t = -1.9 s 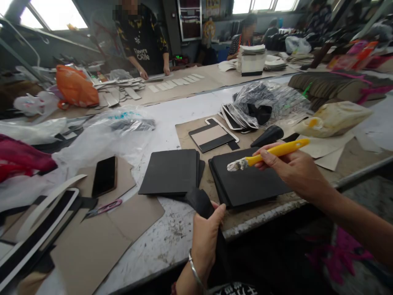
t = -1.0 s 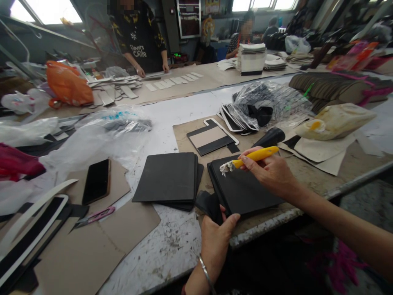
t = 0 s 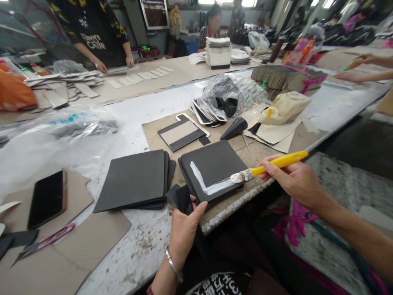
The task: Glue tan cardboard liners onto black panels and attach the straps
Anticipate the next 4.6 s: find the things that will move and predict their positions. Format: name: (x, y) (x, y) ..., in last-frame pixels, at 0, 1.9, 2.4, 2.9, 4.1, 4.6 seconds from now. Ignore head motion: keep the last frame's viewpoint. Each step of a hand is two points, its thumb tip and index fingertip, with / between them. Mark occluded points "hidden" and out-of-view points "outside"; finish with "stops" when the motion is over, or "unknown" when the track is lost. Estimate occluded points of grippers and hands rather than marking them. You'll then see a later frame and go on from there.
yellow glue brush: (269, 167) hidden (274, 151) (281, 164) (220, 169) (229, 179)

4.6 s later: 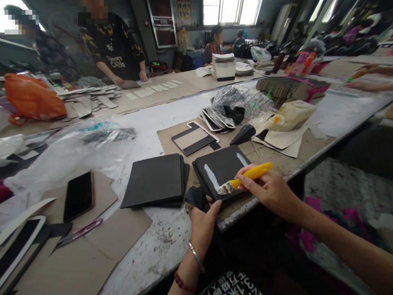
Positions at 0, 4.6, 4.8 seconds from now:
yellow glue brush: (245, 178) outside outside
tan cardboard liner: hidden outside (307, 166)
right hand: (238, 175)/(236, 177) outside (365, 176)/(363, 189)

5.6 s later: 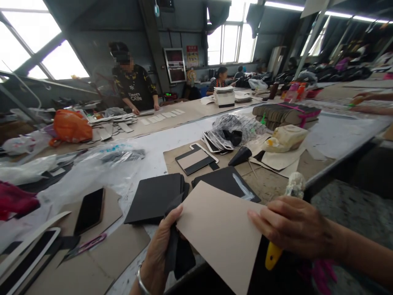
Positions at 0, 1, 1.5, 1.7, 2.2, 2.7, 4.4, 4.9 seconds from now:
yellow glue brush: (283, 225) (284, 171) (254, 179) (248, 178) stops
bunch of black straps: (178, 242) (178, 206) (200, 206) (202, 208) (201, 208) (201, 210) (197, 221) (197, 219)
tan cardboard liner: (222, 229) (229, 177) (226, 190) (224, 192) (225, 194) (227, 193) (227, 194) (226, 197)
left hand: (184, 205)/(183, 216) (198, 198)/(189, 195) (211, 203)/(205, 218) (212, 205)/(209, 214) (215, 206)/(210, 211) (213, 206)/(209, 218) (215, 220)/(207, 212) (214, 218)/(206, 212)
right hand: (267, 220)/(249, 216) (256, 172)/(275, 187) (242, 180)/(250, 186) (240, 180)/(247, 186) (239, 181)/(245, 186) (239, 182)/(246, 186) (240, 182)/(241, 186) (240, 182)/(245, 187)

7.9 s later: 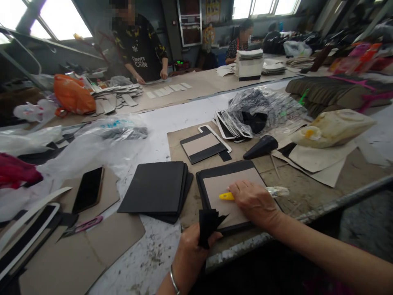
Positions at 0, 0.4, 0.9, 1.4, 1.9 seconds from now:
yellow glue brush: (252, 194) (255, 191) (248, 211) (294, 208) (301, 219)
bunch of black straps: (208, 229) (204, 220) (198, 219) stops
left hand: (218, 233)/(214, 233) (216, 231)/(214, 225) (213, 226)/(213, 211) stops
right hand: (233, 186)/(233, 192) (239, 186)/(243, 189) (244, 192)/(241, 204) (290, 192)/(287, 202) (291, 201)/(286, 210)

